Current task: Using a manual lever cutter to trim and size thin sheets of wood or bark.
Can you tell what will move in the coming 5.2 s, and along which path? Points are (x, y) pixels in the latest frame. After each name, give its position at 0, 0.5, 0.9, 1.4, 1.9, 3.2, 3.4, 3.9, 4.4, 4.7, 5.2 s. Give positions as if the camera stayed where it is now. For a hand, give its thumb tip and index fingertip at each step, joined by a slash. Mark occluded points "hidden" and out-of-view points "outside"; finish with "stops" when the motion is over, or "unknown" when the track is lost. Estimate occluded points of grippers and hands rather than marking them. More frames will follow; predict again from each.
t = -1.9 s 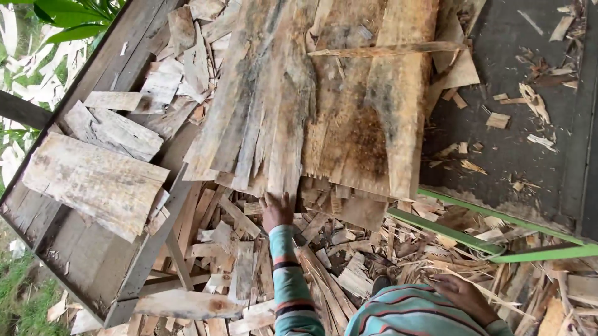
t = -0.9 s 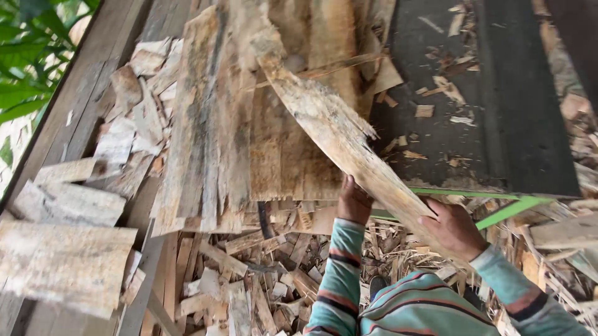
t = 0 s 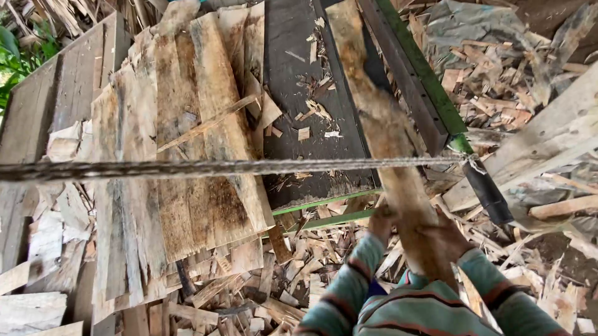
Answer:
long narrow veneer plank: (390, 140) (385, 134) (390, 135) (396, 121) (405, 121) (390, 138) (389, 138) (396, 163) (389, 148) (391, 147) (302, 118)
green cutter lever with blade and black handle: (425, 89) (425, 89) (429, 72) (428, 83) (431, 95) (439, 97) stops
narrow veneer offcut: hidden hidden hidden hidden hidden (433, 205) (427, 207) (431, 207) (441, 207) (464, 210) hidden
left hand: (399, 216)/(399, 214) (401, 228)/(394, 206) (409, 237)/(399, 213) (414, 194)/(400, 178) (422, 181)/(407, 169) (402, 199)/(402, 186) (400, 191)/(403, 189) (385, 161)/(396, 166) (385, 137)/(390, 137) (375, 118)/(379, 116) (308, 121)/(307, 117)
right hand: (420, 229)/(421, 207) (512, 170)/(472, 170) (475, 177)/(481, 174) (472, 180)/(477, 179) (463, 192)/(470, 185) (431, 206)/(439, 185) (416, 213)/(413, 204) (428, 234)/(430, 230) (441, 239)/(439, 239) (452, 242)/(452, 241) (470, 208)/(470, 198)

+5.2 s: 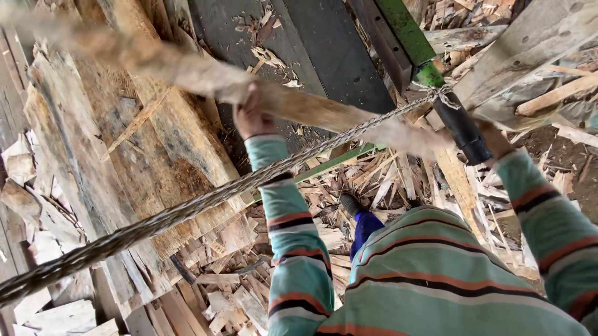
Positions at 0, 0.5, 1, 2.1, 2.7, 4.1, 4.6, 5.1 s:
long narrow veneer plank: (243, 88) (270, 136) (263, 131) (234, 169) (146, 263) outside stops
green cutter lever with blade and black handle: (404, 39) (404, 39) (392, 34) hidden hidden hidden hidden hidden
wide stained veneer sheet: (149, 135) (149, 135) (149, 135) (149, 135) (149, 135) (136, 162) (182, 179) (162, 172)
thin brown wood sliver: (142, 117) (142, 117) (142, 117) (142, 117) (142, 117) (142, 117) (142, 117) (192, 110)
left hand: (251, 90)/(249, 83) (245, 139)/(249, 142) (249, 136)/(252, 139) (277, 173)/(266, 172) (125, 296)/(115, 300) (251, 174)/(244, 171) (244, 184)/(233, 178) (187, 134)/(182, 126)
right hand: (453, 143)/(451, 130) (475, 88)/(451, 92) (447, 123)/(455, 99) unknown

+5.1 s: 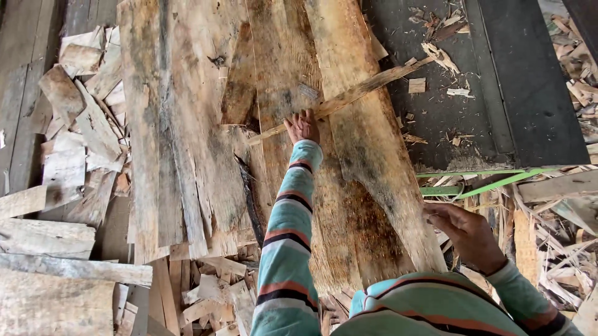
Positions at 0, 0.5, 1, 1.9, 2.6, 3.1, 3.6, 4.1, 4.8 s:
wide stained veneer sheet: (341, 149) (341, 149) (334, 146) (408, 151) (481, 150) (503, 155) (511, 163) (549, 152) (498, 142)
thin brown wood sliver: (341, 99) (469, 113) (564, 182) hidden hidden hidden hidden hidden hidden
left hand: (311, 119)/(308, 109) (376, 163)/(375, 164) (404, 208)/(377, 190) (485, 231)/(477, 214) (356, 241)/(353, 240) (380, 237)/(378, 236) (381, 234)/(385, 232) (396, 248)/(406, 240) (374, 209)/(382, 208)
right hand: (433, 219)/(425, 208) (422, 217)/(420, 196) (505, 236)/(498, 231) (463, 204)/(454, 209) (551, 217)/(544, 205) (559, 223)/(554, 213) (591, 223)/(588, 222) outside outside

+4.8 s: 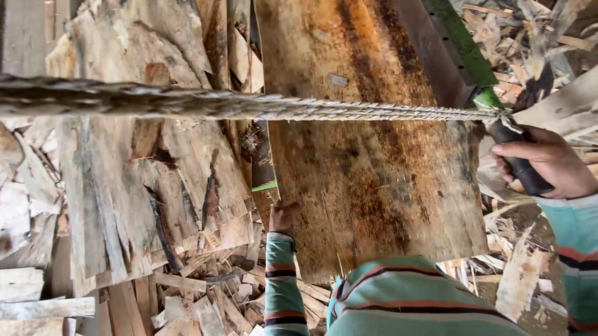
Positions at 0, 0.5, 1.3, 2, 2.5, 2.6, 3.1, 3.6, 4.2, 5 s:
green cutter lever with blade and black handle: (458, 56) (452, 56) (446, 60) (444, 53) (444, 52) (443, 53) (451, 63) (454, 67) (448, 68) (440, 61)
wide stained veneer sheet: (364, 135) (356, 132) (341, 112) (345, 111) (344, 117) (343, 116) (347, 122) (360, 130) (369, 128) (360, 118)
left hand: (286, 208)/(299, 206) (270, 207)/(284, 203) (261, 165)/(270, 161) (286, 185)/(282, 182) (285, 196)/(280, 194) (283, 200)/(278, 197) (272, 198)/(277, 187) (300, 197)/(299, 189) (302, 200)/(306, 196) (307, 185)/(301, 171)
right hand: (498, 152)/(496, 151) (494, 154)/(492, 152) (493, 162)/(494, 159) (493, 156)/(491, 154) (490, 156)/(490, 154) (490, 156)/(490, 154) (489, 161)/(489, 162) (493, 166)/(492, 167) (491, 166)/(489, 163) (491, 161)/(488, 156)

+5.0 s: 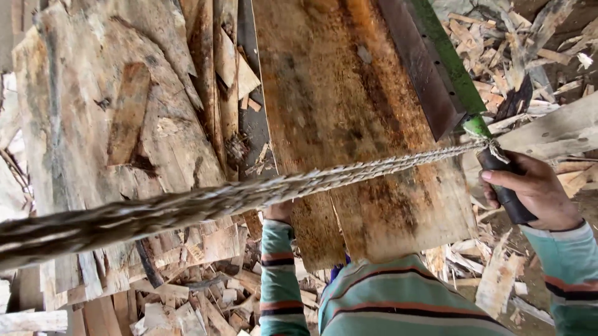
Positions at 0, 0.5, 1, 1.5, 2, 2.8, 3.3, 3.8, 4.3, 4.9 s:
green cutter lever with blade and black handle: (441, 75) (450, 71) (437, 74) (435, 79) (422, 87) (444, 75) (444, 82) (442, 79) (430, 99) (441, 77)
wide stained veneer sheet: (355, 126) (361, 131) (361, 136) (357, 121) (355, 117) (352, 97) (355, 93) (349, 93) (345, 92) (344, 115)
left hand: (301, 193)/(295, 179) (300, 204)/(303, 195) (311, 198)/(308, 194) (310, 188)/(311, 187) (316, 187)/(316, 184) (305, 158)/(302, 156) (303, 140)/(303, 137) (311, 137)/(300, 137) (311, 139)/(300, 138) (312, 188)/(315, 184)
right hand: (489, 176)/(485, 171) (495, 177)/(489, 169) (487, 179)/(481, 175) (476, 186)/(480, 181) (455, 194)/(458, 184) (480, 184)/(486, 182) (479, 190)/(483, 185) (477, 189)/(480, 182) (454, 205)/(461, 200) (498, 181)/(479, 179)

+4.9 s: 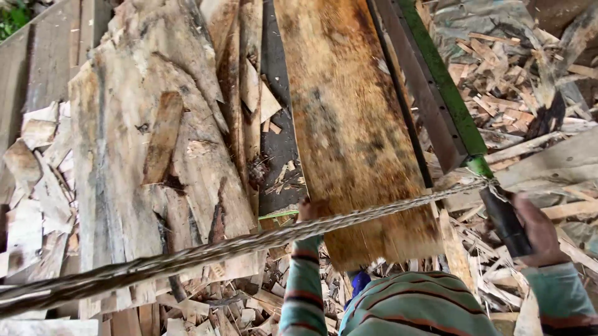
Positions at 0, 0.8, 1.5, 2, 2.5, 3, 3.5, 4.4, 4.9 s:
green cutter lever with blade and black handle: (444, 98) (423, 118) (423, 118) (427, 113) (422, 104) (415, 104) (415, 112) (433, 117) (426, 106)
wide stained veneer sheet: (355, 131) (364, 142) (349, 140) (353, 152) (361, 134) (360, 134) (358, 127) (362, 123) (350, 113)
left hand: (323, 200)/(326, 196) (358, 220)/(368, 210) (322, 222)/(328, 216) (334, 239)/(333, 222) (346, 221)/(341, 208) (339, 213)/(342, 211) (337, 201)/(335, 188) (337, 173)/(332, 160) (331, 179)/(333, 172)
right hand: (504, 202)/(486, 199) (391, 232)/(395, 197) (409, 248)/(407, 227) (472, 219)/(478, 212) (478, 210)/(486, 208) (466, 210)/(474, 207) (457, 218)/(468, 204) (474, 224)/(486, 207) (471, 220)/(486, 222)

